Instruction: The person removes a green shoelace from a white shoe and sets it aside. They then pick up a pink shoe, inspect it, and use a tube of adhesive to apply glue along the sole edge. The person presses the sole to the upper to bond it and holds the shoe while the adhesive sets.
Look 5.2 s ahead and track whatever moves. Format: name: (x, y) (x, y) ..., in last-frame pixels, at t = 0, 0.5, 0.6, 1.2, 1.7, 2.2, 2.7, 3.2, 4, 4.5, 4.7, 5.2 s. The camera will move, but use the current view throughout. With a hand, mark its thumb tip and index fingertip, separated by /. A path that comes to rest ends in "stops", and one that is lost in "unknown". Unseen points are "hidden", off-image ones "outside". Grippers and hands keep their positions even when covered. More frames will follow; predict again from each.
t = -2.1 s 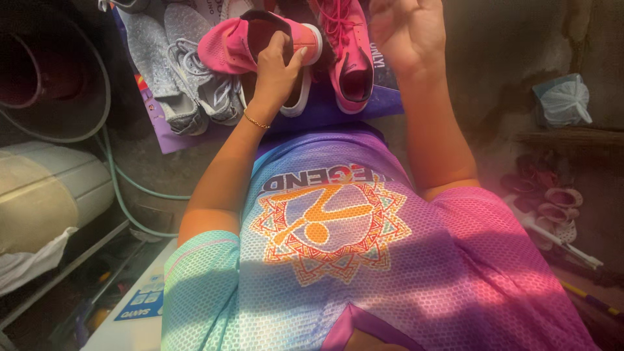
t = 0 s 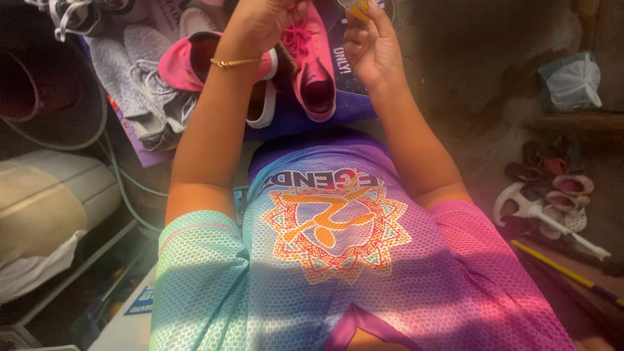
pink sneaker without laces: (207, 61) (207, 61) (207, 61) (207, 61) (207, 61) (207, 61) (207, 61) (207, 61) (203, 101) (176, 122) (183, 124) (186, 134)
yellow adhesive tube: (358, 9) (326, 14) (324, 15) (324, 32) (328, 36) (334, 46) (341, 51) (339, 47) (349, 67) stops
left hand: outside (289, 2)/(286, 12) (287, 1)/(286, 9) (286, 15)/(285, 8) (290, 3)/(292, 12) (305, 13)/(299, 25) (262, 23)/(262, 20) (213, 64)/(217, 68) (258, 129)/(254, 126) (268, 141)/(265, 140) (276, 147)/(273, 152) (283, 146)/(294, 139)
right hand: (373, 5)/(360, 5) (361, 2)/(350, 2) (360, 2)/outside (357, 26)/(355, 23) (355, 36)/(355, 31) (362, 43)/(362, 39) (351, 60)/(351, 48) (349, 56)/(356, 48) (281, 87)/(264, 87) (276, 100)/(257, 82) (269, 99)/(259, 80) (273, 113)/(257, 88)

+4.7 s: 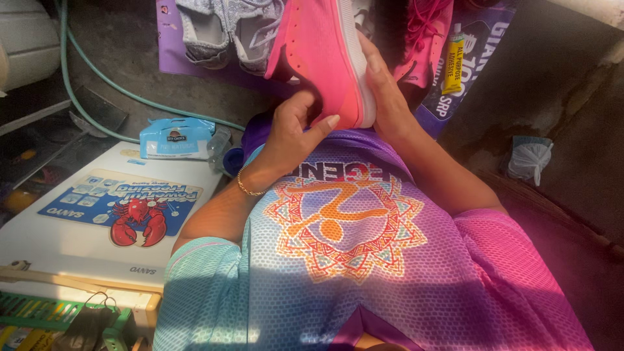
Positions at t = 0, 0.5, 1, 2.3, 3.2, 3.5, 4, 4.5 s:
pink sneaker without laces: (322, 60) (323, 78) (322, 82) (314, 61) (358, 90) (372, 102) (363, 118) (373, 82)
left hand: (334, 118)/(325, 120) (341, 120)/(351, 116) (347, 120)/(357, 99) (336, 72)/(338, 39) (352, 110)/(366, 53) (370, 104)/(378, 59) (367, 93)/(381, 78) (356, 36)/(381, 32)
right hand: (374, 66)/(351, 32) (374, 84)/(357, 43) (369, 93)/(363, 49) (357, 84)/(349, 38) (427, 63)/outside (447, 51)/(400, 2) (415, 33)/outside outside

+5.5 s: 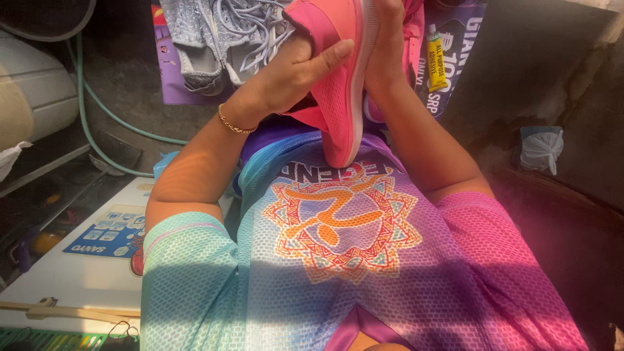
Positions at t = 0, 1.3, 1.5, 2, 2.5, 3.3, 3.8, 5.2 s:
pink sneaker without laces: (337, 70) (331, 86) (332, 84) (333, 73) (324, 82) (319, 69) (319, 60) (331, 82)
left hand: (347, 50)/(357, 31) (336, 99)/(341, 54) (336, 100)/(337, 44) (341, 89)/(332, 19) (329, 83)/(330, 42) (318, 56)/(303, 33) (250, 12)/outside (327, 142)/(328, 87)
right hand: (373, 12)/outside (357, 78)/(333, 16) (349, 81)/(335, 24) (367, 59)/(335, 13) (346, 64)/(321, 26) (338, 49)/(322, 14) (347, 44)/(337, 3) (353, 147)/(349, 68)

